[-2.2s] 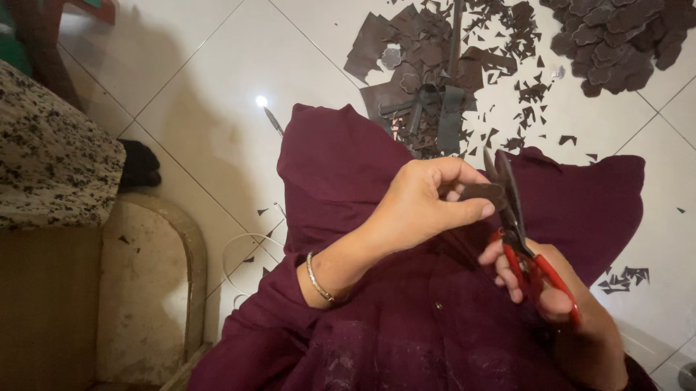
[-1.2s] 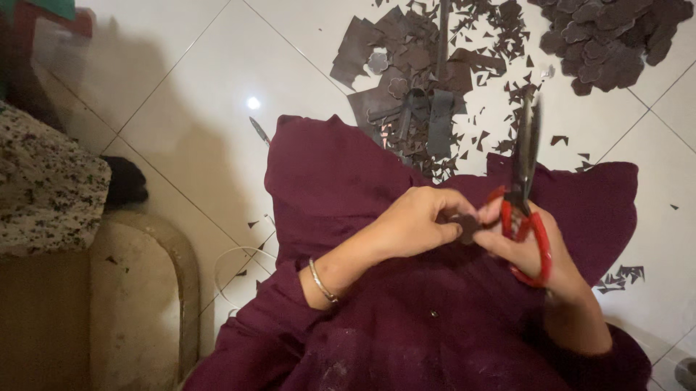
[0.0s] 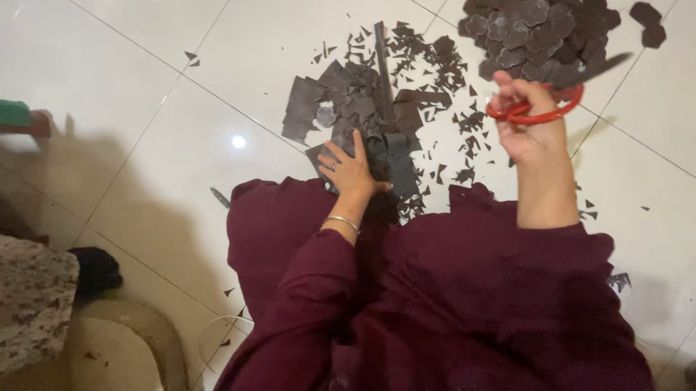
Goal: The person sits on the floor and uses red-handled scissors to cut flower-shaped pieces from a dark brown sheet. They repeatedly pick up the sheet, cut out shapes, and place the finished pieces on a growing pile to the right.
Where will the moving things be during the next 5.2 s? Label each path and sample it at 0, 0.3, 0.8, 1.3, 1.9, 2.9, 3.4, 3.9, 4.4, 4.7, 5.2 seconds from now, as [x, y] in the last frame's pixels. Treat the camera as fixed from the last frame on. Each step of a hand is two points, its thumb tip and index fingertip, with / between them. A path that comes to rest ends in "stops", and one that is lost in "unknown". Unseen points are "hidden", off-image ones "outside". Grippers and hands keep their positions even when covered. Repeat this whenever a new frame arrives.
red-handled scissors: [549, 91] [543, 97] [555, 88] [555, 86] [535, 86] [539, 80] [542, 83] [545, 81] [545, 80] [538, 78] [458, 85]
bunch of dark brown sheet offcuts: [381, 157] [386, 144] [367, 109] [376, 120] [378, 123] [400, 125] [397, 128] [402, 128] [398, 122] hidden hidden
dark brown sheet with jagged edge: [303, 108] [303, 108] [303, 108] [303, 108] [303, 108] [303, 108] [310, 124] stops
left hand: [387, 189]/[353, 130] [364, 150]/[361, 130] [350, 108]/[338, 85] [389, 136]/[378, 120] [380, 155]/[375, 140] [401, 132]/[396, 58] [378, 116]/[386, 97] [394, 151]/[394, 110] [389, 163]/[391, 134] [369, 131]/[379, 108] [379, 118]/[375, 108]
right hand: [516, 82]/[523, 89] [511, 82]/[521, 86] [524, 74]/[533, 76] [525, 75]/[527, 73] [506, 78]/[508, 79] [508, 76]/[514, 75] [511, 74]/[519, 74] [514, 70]/[522, 72] [513, 69]/[524, 69] [506, 71]/[514, 70] [427, 103]/[427, 108]

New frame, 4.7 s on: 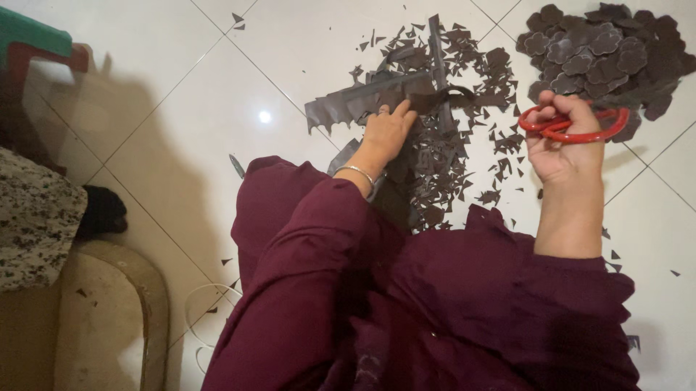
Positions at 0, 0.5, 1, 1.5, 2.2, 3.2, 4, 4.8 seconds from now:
red-handled scissors: [593, 112] [505, 102] [522, 85] [492, 85] [410, 111] [413, 110] [419, 111] [420, 116]
dark brown piece with traced flower outline: hidden [423, 113] [438, 91] [424, 92] [393, 62] [391, 68] [391, 67] [382, 62]
left hand: [400, 129]/[415, 109] [413, 119]/[412, 107] [424, 92]/[410, 53] [417, 96]/[414, 95] [390, 69]/[386, 65] [398, 71]/[395, 59] [398, 72]/[398, 57] [385, 72]/[386, 63]
right hand: [560, 98]/[569, 99] [468, 113]/[467, 118] [465, 101]/[483, 96] [449, 103]/[464, 100] [400, 131]/[397, 130] [414, 133]/[405, 142] [424, 131]/[419, 147] [431, 133]/[430, 156]

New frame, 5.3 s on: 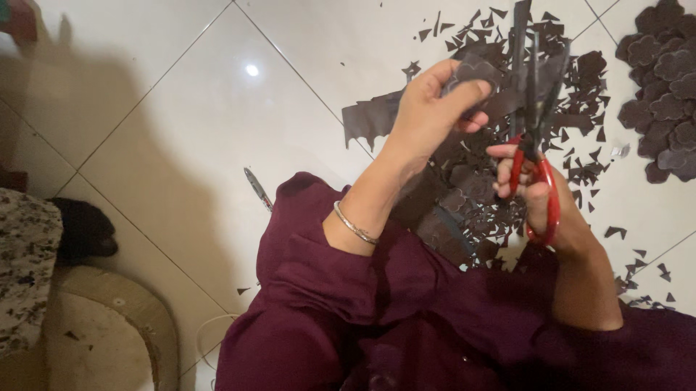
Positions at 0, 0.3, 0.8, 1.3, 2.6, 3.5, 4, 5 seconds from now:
red-handled scissors: [530, 147] [519, 149] [520, 150] [522, 149] [528, 150] [528, 156] [523, 157] [553, 138]
dark brown piece with traced flower outline: [474, 79] [496, 97] [500, 100] [496, 97] [502, 102] [495, 104] [493, 103] [507, 105]
left hand: [481, 88]/[485, 80] [506, 111]/[499, 98] [510, 115]/[504, 92] [506, 113]/[500, 85] [505, 118]/[511, 106] [508, 116]/[509, 115] [507, 114]/[508, 111] [496, 103]/[507, 109]
right hand: [542, 182]/[494, 155] [524, 194]/[485, 151] [539, 197]/[489, 167] [550, 195]/[491, 174] [549, 198]/[495, 163] [559, 205]/[498, 182] [551, 203]/[490, 181] [545, 160]/[510, 157]

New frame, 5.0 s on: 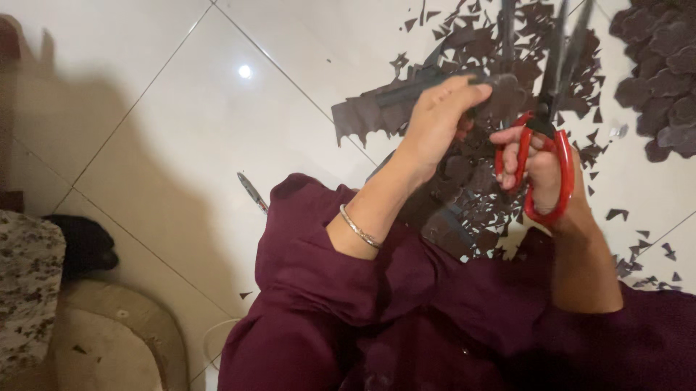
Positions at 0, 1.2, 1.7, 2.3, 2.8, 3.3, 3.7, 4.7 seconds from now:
red-handled scissors: [543, 122] [522, 124] [501, 134] [505, 133] [509, 133] [511, 132] [509, 131] [502, 141]
dark brown piece with traced flower outline: [495, 91] [490, 77] [495, 76] [497, 80] [494, 76] [492, 70] [486, 71] [478, 81]
left hand: [483, 89]/[495, 96] [484, 90]/[475, 83] [492, 89]/[471, 88] [498, 95]/[481, 94] [495, 92]/[476, 95] [490, 88]/[474, 84] [486, 86]/[479, 77] [483, 91]/[476, 75]
right hand: [535, 145]/[501, 144] [522, 154]/[488, 134] [499, 173]/[471, 149] [516, 177]/[474, 165] [529, 176]/[474, 151] [534, 175]/[484, 159] [535, 177]/[486, 165] [526, 184]/[474, 169]

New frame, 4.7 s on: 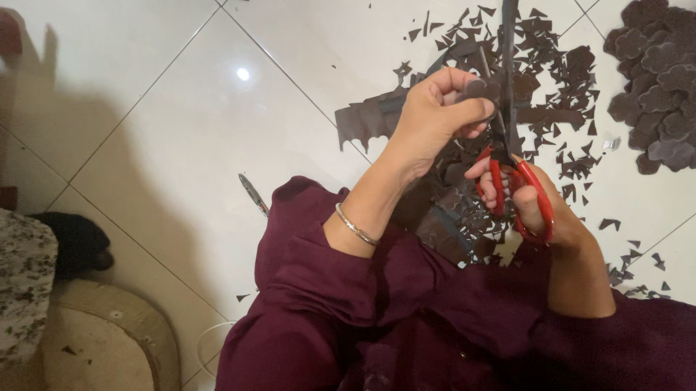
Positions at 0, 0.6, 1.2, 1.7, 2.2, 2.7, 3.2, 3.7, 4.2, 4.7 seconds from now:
red-handled scissors: [506, 152] [508, 146] [511, 147] [516, 149] [516, 152] [514, 154] [504, 152] [505, 148] [504, 147] [567, 123]
dark brown piece with traced flower outline: [483, 92] [486, 93] [485, 91] [483, 88] [477, 83] [473, 76] [473, 80] [478, 86] [476, 86] [497, 135]
left hand: [487, 102]/[481, 87] [493, 99]/[485, 87] [487, 97]/[486, 85] [484, 94]/[486, 82] [476, 92]/[478, 76] [466, 88]/[467, 66] [465, 91]/[467, 66] [470, 97]/[474, 70] [469, 96]/[472, 70] [483, 143]/[483, 123]
right hand: [530, 195]/[476, 178] [529, 191]/[472, 176] [542, 194]/[489, 180] [550, 195]/[496, 186] [553, 195]/[500, 190] [551, 198]/[500, 193] [538, 196]/[483, 186] [541, 196]/[484, 187] [539, 189]/[490, 191] [509, 152]/[519, 143]

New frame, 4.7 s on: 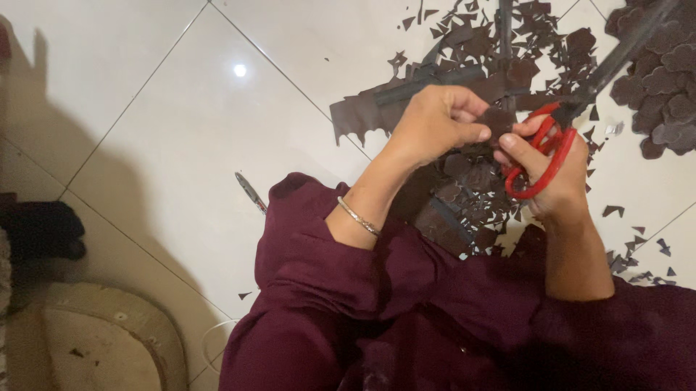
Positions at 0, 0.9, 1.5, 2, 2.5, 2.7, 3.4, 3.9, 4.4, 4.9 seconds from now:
red-handled scissors: [569, 109] [578, 113] [605, 116] [691, 133] [663, 141] [600, 123] [589, 104] [588, 106] [553, 109] [571, 108]
dark brown piece with traced flower outline: [497, 123] [507, 119] [536, 108] hidden hidden hidden hidden hidden hidden hidden
dark brown flower-marked scrap: hidden hidden hidden hidden hidden [503, 141] [524, 113] [525, 107] [501, 108] [499, 118]
left hand: [483, 132]/[482, 111] [490, 119]/[487, 122] [455, 161]/[462, 151] [461, 163]/[465, 157] [468, 169]/[470, 163] [501, 150]/[496, 138] [504, 110]/[514, 102] [515, 122]/[516, 99] [492, 101]/[507, 91] [490, 110]/[524, 94]
right hand: [510, 140]/[520, 131] [522, 130]/[536, 123] [551, 123]/[563, 118] outside [601, 137]/[604, 142] [558, 139]/[569, 140] [539, 125]/[556, 119] [537, 124]/[555, 118] [540, 125]/[517, 122] [528, 127]/[534, 118]

